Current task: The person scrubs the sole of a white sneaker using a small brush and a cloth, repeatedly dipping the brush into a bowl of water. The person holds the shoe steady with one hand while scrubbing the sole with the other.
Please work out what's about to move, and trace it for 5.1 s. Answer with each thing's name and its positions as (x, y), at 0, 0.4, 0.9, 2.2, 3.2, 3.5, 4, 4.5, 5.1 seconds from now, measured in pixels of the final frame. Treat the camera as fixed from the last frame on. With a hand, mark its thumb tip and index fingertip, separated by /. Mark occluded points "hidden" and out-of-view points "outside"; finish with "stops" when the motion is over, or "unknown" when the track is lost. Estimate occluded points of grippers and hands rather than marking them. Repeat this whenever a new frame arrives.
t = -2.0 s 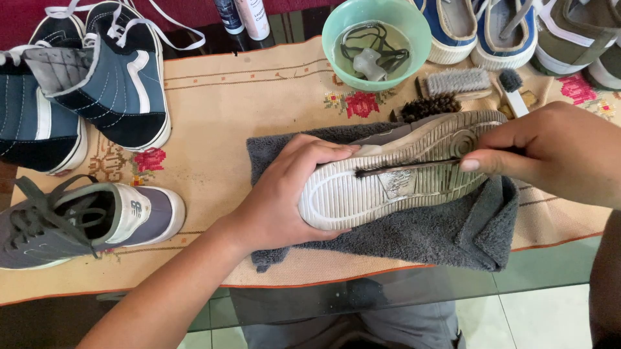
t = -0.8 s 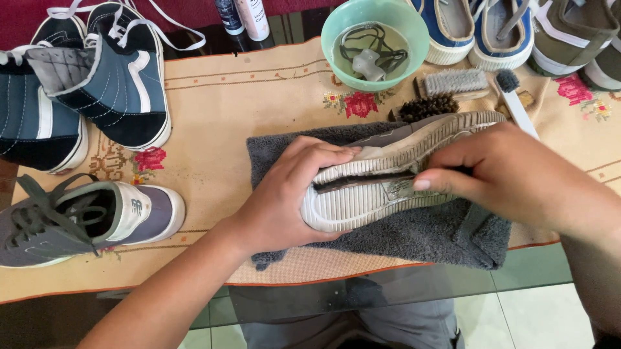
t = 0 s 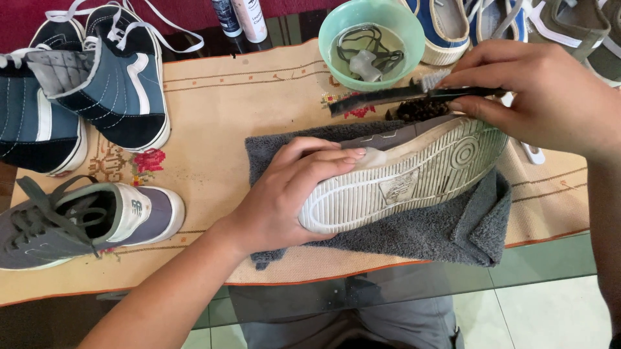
grey sneaker with white ribbed sole: (403, 174) (395, 169) (373, 111) (374, 110) (387, 96) (377, 106) (377, 105) (390, 101) (378, 104)
long thin black brush: (412, 95) (434, 109) stops
dark grey towel: (388, 215) (388, 215) (384, 205) (340, 195) (358, 192) (343, 198) (355, 199) (371, 185) (347, 213)
left hand: (349, 225)/(352, 163) (343, 227)/(341, 156) (324, 193)/(287, 123) (326, 189)/(331, 145) (337, 188)/(338, 173) (317, 172)/(318, 139) (349, 185)/(325, 141) (353, 191)/(327, 141) (340, 184)/(306, 120)
right hand: (458, 106)/(442, 84) (443, 79)/(444, 77) (425, 185)/(447, 134) (335, 239)/(327, 229) (361, 209)/(375, 138) (335, 245)/(320, 228) (362, 208)/(354, 196) (386, 185)/(376, 169) (403, 235)/(389, 231)

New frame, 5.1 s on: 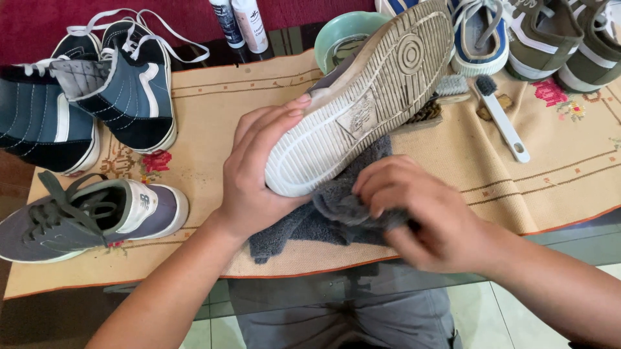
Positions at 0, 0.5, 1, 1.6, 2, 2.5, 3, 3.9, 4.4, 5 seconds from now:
grey sneaker with white ribbed sole: (364, 102) (377, 136) (384, 203) (382, 202) (383, 200) (380, 197) (380, 198) (379, 188) (373, 162) (371, 159)
long thin black brush: (411, 103) (411, 103) (411, 103) (411, 103) (364, 105) (337, 96) stops
dark grey towel: (340, 204) (371, 197) stops
wooden block brush with dark bristles: (423, 115) (423, 115) (423, 115) (423, 115) (418, 102) (475, 27) (347, 55) (354, 14) (351, 31) (308, 125)
left hand: (332, 175)/(300, 116) (298, 208)/(280, 108) (313, 228)/(324, 150) (320, 238)/(319, 146) (327, 235)/(323, 145) (324, 231)/(320, 142) (322, 232)/(319, 143) (325, 222)/(318, 135) (330, 201)/(311, 123) (336, 193)/(316, 121)
right hand: (386, 217)/(375, 215) (538, 152)/(534, 144) (446, 128)/(444, 79) (425, 132)/(402, 89) (429, 133)/(413, 71) (487, 46)/(490, 5) (363, 71)/(359, 54) (377, 40)/(360, 1) (378, 56)/(361, 18) (361, 166)/(331, 138)

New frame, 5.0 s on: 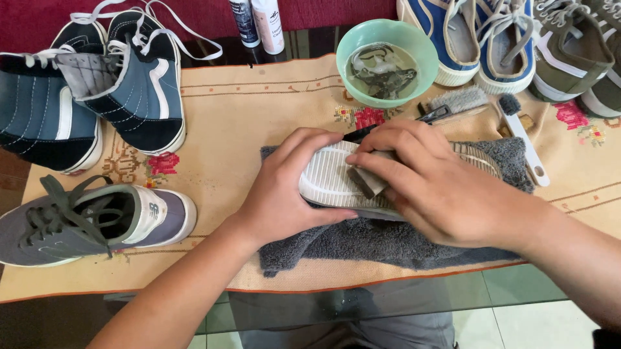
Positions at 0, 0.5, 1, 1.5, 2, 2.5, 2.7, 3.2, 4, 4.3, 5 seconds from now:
wooden block brush with dark bristles: (376, 174) (390, 168) (395, 166) (382, 203) (385, 212) (399, 172) (389, 213) (391, 203) (371, 216) (387, 169) (405, 180)
right hand: (388, 189)/(359, 158) (377, 184)/(372, 148) (382, 177)/(379, 145) (370, 223)/(362, 186) (374, 232)/(365, 202) (391, 182)/(386, 153) (376, 234)/(368, 200) (382, 221)/(372, 192) (356, 255)/(348, 201) (368, 209)/(373, 148) (395, 193)/(383, 163)

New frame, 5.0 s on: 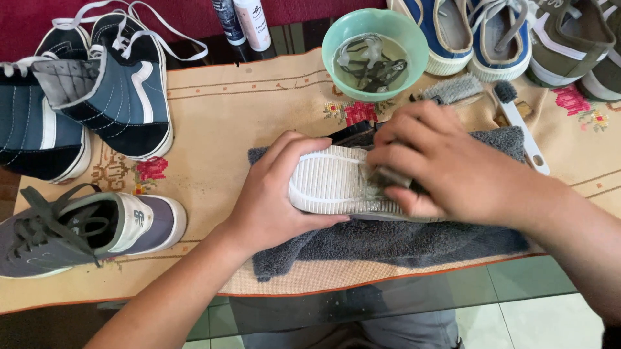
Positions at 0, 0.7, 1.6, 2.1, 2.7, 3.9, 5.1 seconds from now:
wooden block brush with dark bristles: (394, 174) (370, 200) (381, 171) (383, 173) (372, 243) (377, 226) (387, 169)
right hand: (384, 189)/(370, 158) (360, 217)/(348, 186) (370, 185)/(357, 155) (374, 182)/(359, 153) (360, 252)/(344, 233) (366, 244)/(350, 215) (374, 178)/(365, 151)

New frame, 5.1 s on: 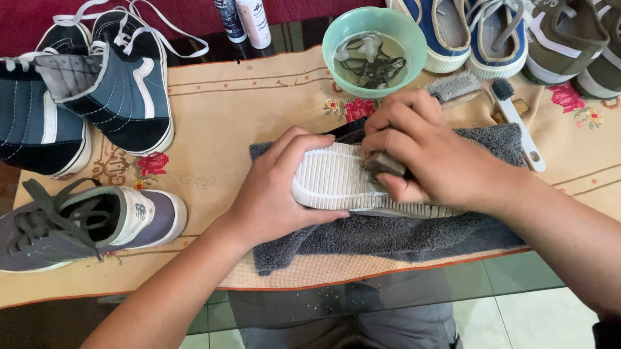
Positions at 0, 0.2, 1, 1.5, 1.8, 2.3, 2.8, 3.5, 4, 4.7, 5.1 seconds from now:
wooden block brush with dark bristles: (387, 164) (374, 230) (392, 210) (396, 214) (398, 198) (397, 221) (398, 216) (400, 176) (395, 204) (399, 183) (397, 215)
right hand: (375, 173)/(365, 147) (361, 244)/(347, 221) (381, 221)/(365, 201) (386, 239)/(370, 212) (389, 231)/(369, 193) (384, 237)/(367, 217) (388, 231)/(373, 215) (391, 192)/(372, 168) (383, 224)/(365, 198) (390, 200)/(371, 177) (391, 244)/(369, 220)

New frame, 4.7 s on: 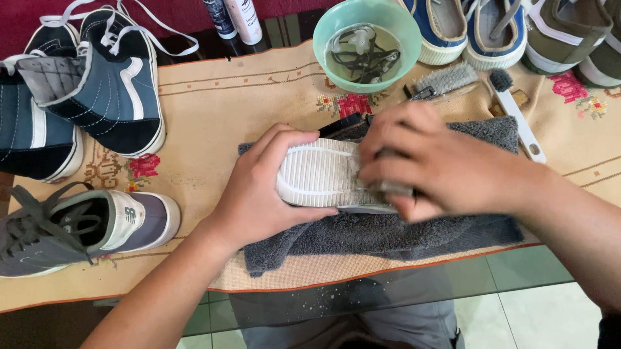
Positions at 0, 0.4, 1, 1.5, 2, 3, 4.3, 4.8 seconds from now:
grey sneaker with white ribbed sole: (382, 176) (381, 178) (379, 190) (379, 195) stops
wooden block brush with dark bristles: (393, 181) (389, 215) (366, 232) (370, 218) (372, 191) (386, 178) (386, 175) (374, 176)
left hand: (338, 214)/(314, 139) (331, 213)/(316, 134) (324, 209)/(324, 135) (325, 210)/(324, 142) (327, 220)/(323, 143) (327, 219)/(323, 141) stops
right hand: (383, 198)/(364, 176) (383, 245)/(361, 220) (345, 264)/(329, 244) (350, 258)/(334, 230) (370, 201)/(354, 178) (375, 187)/(357, 164) (375, 181)/(358, 159) (358, 189)/(355, 158)

